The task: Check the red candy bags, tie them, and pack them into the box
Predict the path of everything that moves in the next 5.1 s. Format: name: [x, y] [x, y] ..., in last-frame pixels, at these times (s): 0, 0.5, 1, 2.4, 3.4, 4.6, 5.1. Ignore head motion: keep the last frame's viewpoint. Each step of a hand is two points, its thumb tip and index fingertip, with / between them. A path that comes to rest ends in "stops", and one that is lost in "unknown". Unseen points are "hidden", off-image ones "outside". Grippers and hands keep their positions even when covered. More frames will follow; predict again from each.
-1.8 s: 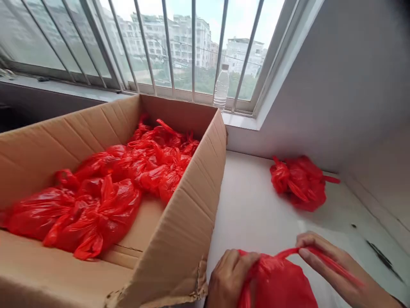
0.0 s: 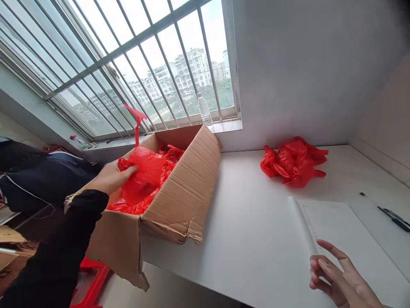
red plastic candy bag: [272, 164] [272, 164] [274, 153] [255, 229] [276, 248] [261, 252] [275, 260]
right hand: [323, 263]/[317, 244] [314, 234]/[304, 231] [274, 175]/[273, 163] [322, 257]/[308, 236] [323, 265]/[318, 249] [287, 288]/[292, 296] [304, 273]/[298, 240]

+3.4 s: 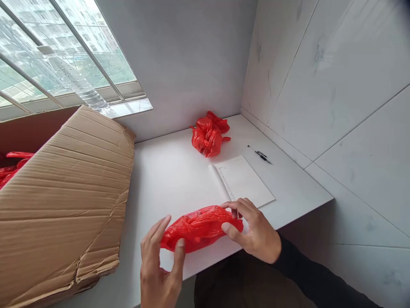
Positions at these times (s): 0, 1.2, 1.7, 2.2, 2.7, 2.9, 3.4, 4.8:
red plastic candy bag: [200, 228] [184, 244] [199, 241] [203, 240] [196, 243] [201, 246] [200, 252] [196, 246]
right hand: [227, 222]/[223, 211] [203, 266]/[209, 268] [220, 235]/[213, 211] [223, 227]/[222, 224] [225, 235]/[220, 230] [228, 237]/[218, 226] [242, 240]/[232, 243] [221, 222]/[217, 218]

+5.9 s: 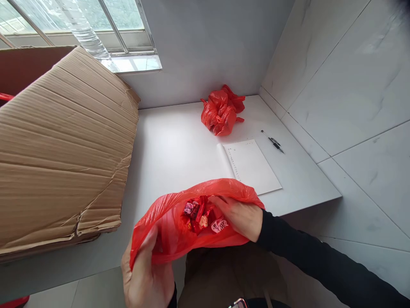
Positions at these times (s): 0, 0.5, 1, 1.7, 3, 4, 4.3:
red plastic candy bag: [197, 219] [192, 221] [190, 223] [193, 226] stops
right hand: [230, 205]/[211, 196] [205, 207]/[203, 208] [210, 207]/[200, 201] [195, 226]/[190, 218] [200, 211]/[206, 212] [212, 225]/[202, 217] [202, 225]/[196, 222]

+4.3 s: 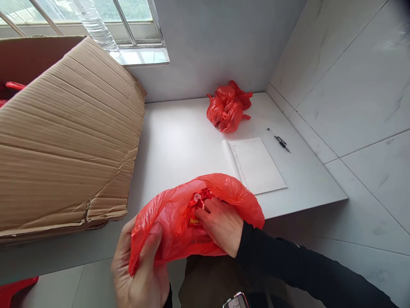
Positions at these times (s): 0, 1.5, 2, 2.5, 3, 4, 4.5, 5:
red plastic candy bag: [195, 219] [196, 219] [199, 220] [202, 220] [204, 217] [201, 214] [211, 211] [215, 212]
left hand: [157, 227]/[150, 218] [161, 228]/[157, 219] [163, 227]/[158, 218] [168, 226]/[159, 208] [173, 229]/[159, 204] [156, 221]/[141, 197] [145, 218]/[146, 217] [195, 210]/[159, 169]
right hand: [205, 219]/[199, 215] [205, 218]/[201, 212] [226, 218]/[222, 213] [233, 226]/[227, 216] [228, 213]/[226, 210] [235, 203]/[233, 194] [238, 202]/[238, 192] [248, 193]/[244, 201]

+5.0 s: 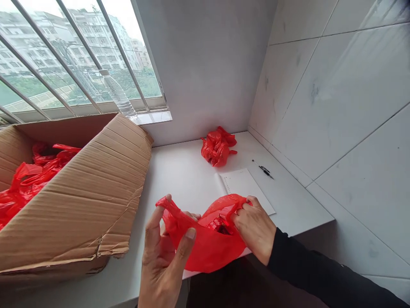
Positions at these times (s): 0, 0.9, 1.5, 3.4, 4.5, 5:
red plastic candy bag: [208, 237] [206, 256] [202, 245] hidden hidden outside
left hand: [189, 229]/[167, 202] [201, 218]/[204, 243] [186, 203]/[201, 199] unknown
right hand: [239, 220]/[237, 228] [204, 213]/[191, 208] [209, 211]/[202, 212] unknown

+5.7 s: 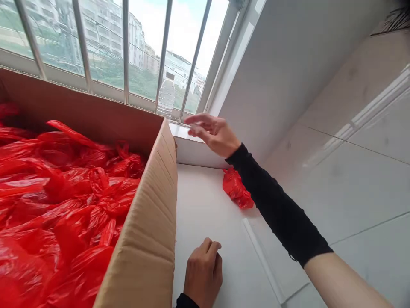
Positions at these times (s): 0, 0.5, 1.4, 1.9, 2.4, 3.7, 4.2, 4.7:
red plastic candy bag: [236, 187] [250, 185] [263, 271] [277, 281] [298, 280] outside outside outside
left hand: [212, 253]/[222, 252] [216, 242]/[221, 236] [243, 272]/[233, 267] [273, 286]/[272, 279] [271, 283]/[256, 260] outside/[295, 307] unknown
right hand: [196, 134]/[187, 129] [245, 177]/[245, 176] [281, 260]/[281, 263] [294, 269]/[297, 274] [325, 257]/[314, 252] outside [358, 269]/[353, 275] outside

